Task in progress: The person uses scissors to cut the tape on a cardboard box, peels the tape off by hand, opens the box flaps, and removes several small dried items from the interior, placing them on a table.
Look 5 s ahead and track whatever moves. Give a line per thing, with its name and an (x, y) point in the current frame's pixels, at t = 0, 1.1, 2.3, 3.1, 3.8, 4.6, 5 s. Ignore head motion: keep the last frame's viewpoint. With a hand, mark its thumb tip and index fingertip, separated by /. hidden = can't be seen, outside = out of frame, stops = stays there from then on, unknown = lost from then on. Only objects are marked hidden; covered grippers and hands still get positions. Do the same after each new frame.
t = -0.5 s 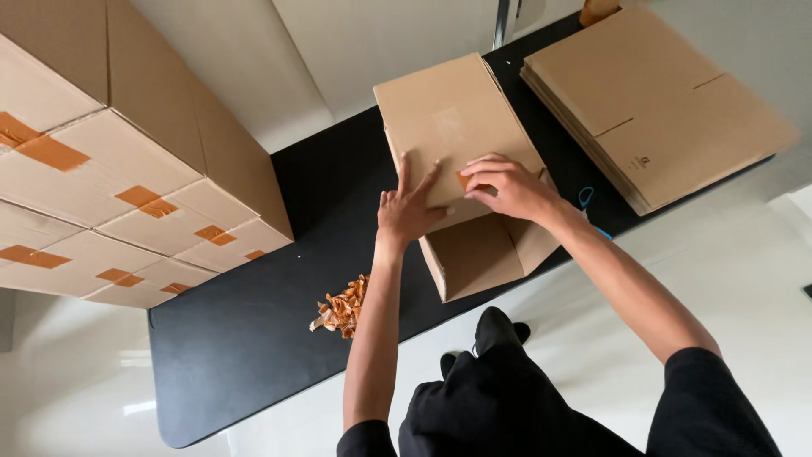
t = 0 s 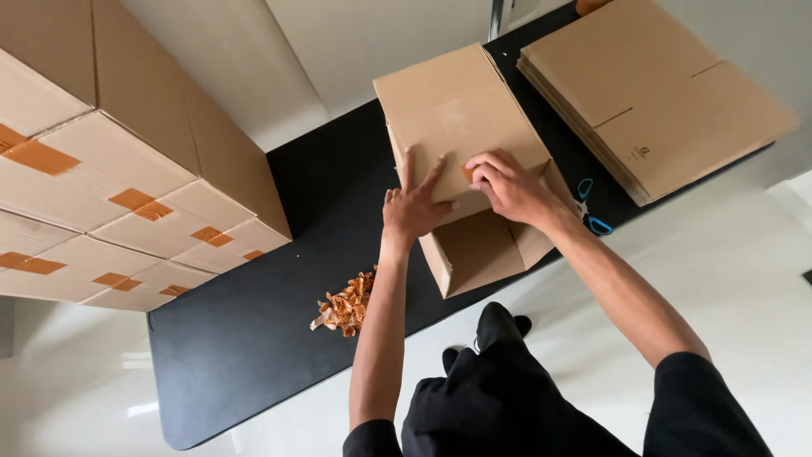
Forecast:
left hand: (450, 205)/(443, 160) (436, 211)/(425, 168) (437, 212)/(423, 168) (437, 212)/(426, 167) (441, 212)/(430, 166) (441, 218)/(428, 173) (470, 198)/(472, 176)
right hand: (472, 185)/(483, 185) (469, 180)/(475, 149) (479, 179)/(474, 168) (485, 167)/(488, 170) (491, 178)/(481, 170) (480, 180)/(483, 173) (480, 185)/(472, 181)

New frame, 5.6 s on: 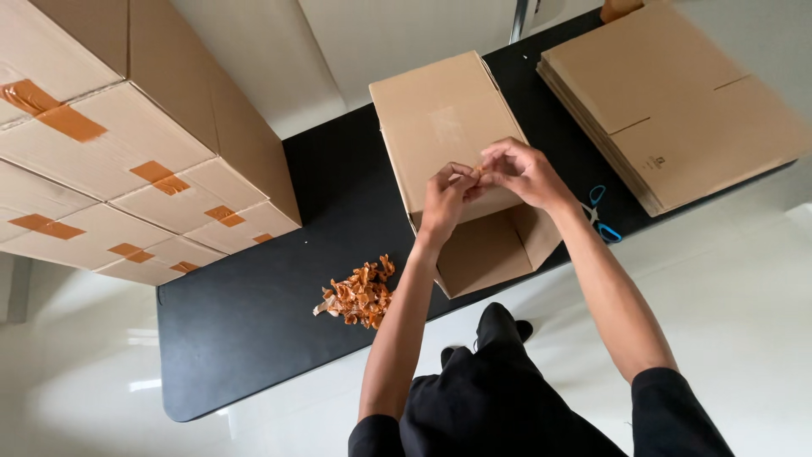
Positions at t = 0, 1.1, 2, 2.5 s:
small piece of orange-brown tape: (478, 173) (502, 173) (337, 275) hidden
left hand: (474, 172)/(475, 177) (499, 191)/(498, 175) (338, 279)/(333, 277) (360, 305)/(357, 297)
right hand: (482, 177)/(488, 155) (487, 151)/(502, 176) (346, 274)/(328, 266) (366, 296)/(361, 296)

